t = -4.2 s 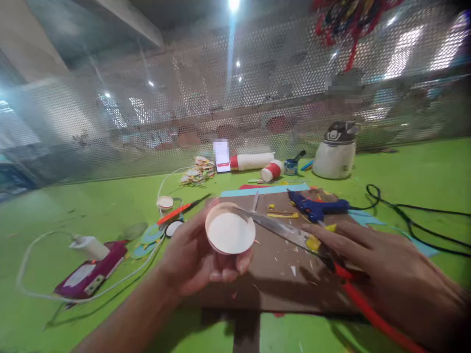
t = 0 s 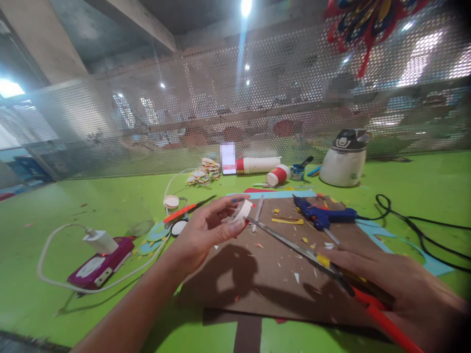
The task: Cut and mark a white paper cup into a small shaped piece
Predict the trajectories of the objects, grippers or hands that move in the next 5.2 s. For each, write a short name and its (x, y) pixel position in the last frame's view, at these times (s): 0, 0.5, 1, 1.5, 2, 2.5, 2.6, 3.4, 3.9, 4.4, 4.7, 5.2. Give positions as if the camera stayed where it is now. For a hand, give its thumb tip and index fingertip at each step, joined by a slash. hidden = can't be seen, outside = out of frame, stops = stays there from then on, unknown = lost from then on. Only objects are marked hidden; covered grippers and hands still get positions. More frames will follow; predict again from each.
large scissors with red and yellow handles: (339, 277) (339, 277) (339, 279) (338, 278) (337, 261) (336, 246) (335, 248) (321, 271) (319, 274) (324, 276) (329, 277) (331, 280)
left hand: (244, 223)/(250, 200) (247, 223)/(251, 202) (247, 223)/(251, 203) (244, 223)/(249, 205) (239, 227)/(247, 200) (246, 227)/(237, 199) (247, 226)/(236, 200) (251, 225)/(237, 196) (246, 224)/(237, 196) (250, 229)/(242, 201) (249, 231)/(244, 196) (254, 234)/(246, 196)
right hand: (343, 284)/(315, 259) (344, 289)/(313, 260) (341, 287)/(315, 269) (333, 284)/(320, 282) unknown

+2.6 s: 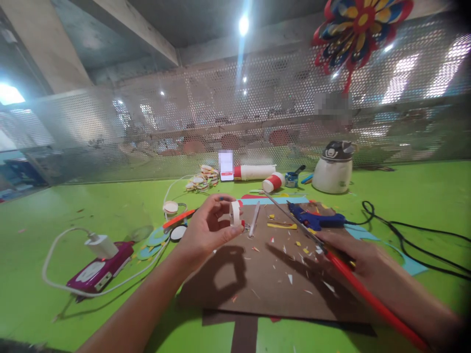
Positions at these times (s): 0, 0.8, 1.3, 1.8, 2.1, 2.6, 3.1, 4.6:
large scissors with red and yellow handles: (324, 249) (311, 271) (310, 274) (314, 275) (319, 276) stops
left hand: (244, 228)/(234, 205) (248, 228)/(235, 202) (243, 227)/(235, 201) (247, 232)/(240, 206) (246, 234)/(242, 201) (251, 236)/(243, 201) stops
right hand: (315, 255)/(305, 245) (322, 282)/(291, 254) (323, 283)/(294, 258) (326, 283)/(295, 250) (327, 284)/(297, 250) (328, 285)/(298, 250) (331, 290)/(301, 254) (322, 287)/(296, 252)

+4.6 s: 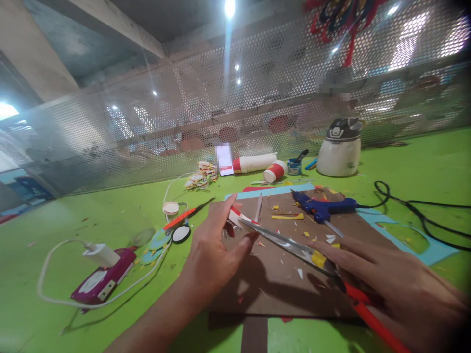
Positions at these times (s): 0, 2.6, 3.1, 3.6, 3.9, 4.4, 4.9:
small white and red paper cup base: (240, 219) (239, 217) (240, 217) (240, 215) (240, 215) (236, 213) (233, 206)
large scissors with red and yellow handles: (333, 274) hidden (322, 258) (322, 255) (317, 256) (317, 251) (315, 234)
left hand: (252, 232)/(240, 195) (250, 230)/(237, 205) (252, 227)/(234, 207) (254, 230)/(234, 204) (251, 229)/(239, 198) (250, 232)/(238, 198) (252, 221)/(238, 194)

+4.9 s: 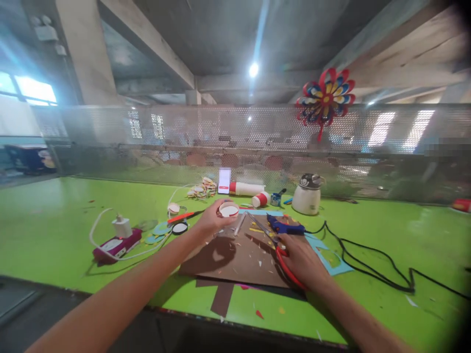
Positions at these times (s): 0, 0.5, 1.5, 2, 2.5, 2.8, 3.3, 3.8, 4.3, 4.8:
small white and red paper cup base: (228, 210) (234, 232) (247, 226) (242, 226) (249, 225) (247, 228) (247, 228) (228, 208) (217, 198) (217, 200)
large scissors with red and yellow handles: (276, 244) (272, 247) (278, 226) (259, 223) (269, 223) (266, 229) (267, 232) (271, 230) (259, 247) (253, 248)
left hand: (238, 220)/(232, 204) (245, 246)/(236, 226) (254, 238)/(247, 214) unknown
right hand: (280, 250)/(275, 239) (274, 248)/(274, 238) (265, 229)/(264, 219) (245, 227)/(246, 217) (254, 226)/(255, 217) (250, 231)/(253, 219) (252, 234)/(256, 217) (261, 223)/(256, 224) (251, 246)/(242, 249) (248, 243)/(238, 255)

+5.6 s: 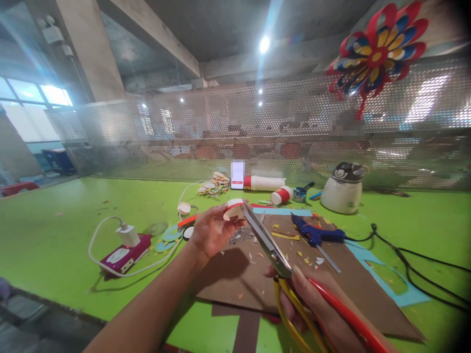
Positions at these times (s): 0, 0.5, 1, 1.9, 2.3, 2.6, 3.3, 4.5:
large scissors with red and yellow handles: (291, 276) (291, 275) (290, 275) (288, 277) (288, 284) (289, 285) (287, 281) (286, 282)
right hand: (287, 268)/(268, 284) (287, 269)/(278, 293) (289, 268)/(268, 280) (283, 268)/(265, 286) (275, 286)/(266, 293) (271, 286)/(263, 285) (271, 285)/(271, 285) (270, 285)/(266, 288)

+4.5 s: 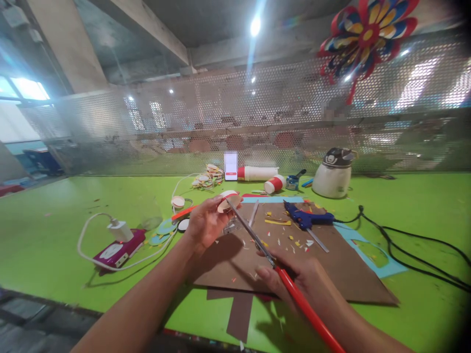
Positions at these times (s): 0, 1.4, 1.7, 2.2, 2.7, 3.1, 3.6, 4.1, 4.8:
large scissors with red and yellow handles: (275, 264) (274, 263) (273, 263) (274, 263) (276, 256) (274, 257) (274, 259) (275, 259) (287, 258)
right hand: (259, 267)/(257, 271) (258, 270)/(261, 272) (258, 270)/(261, 273) (257, 269)/(258, 270) (259, 262)/(264, 270) (258, 265)/(263, 273) (259, 259)/(259, 268) (259, 259)/(260, 270) (269, 243)/(281, 275)

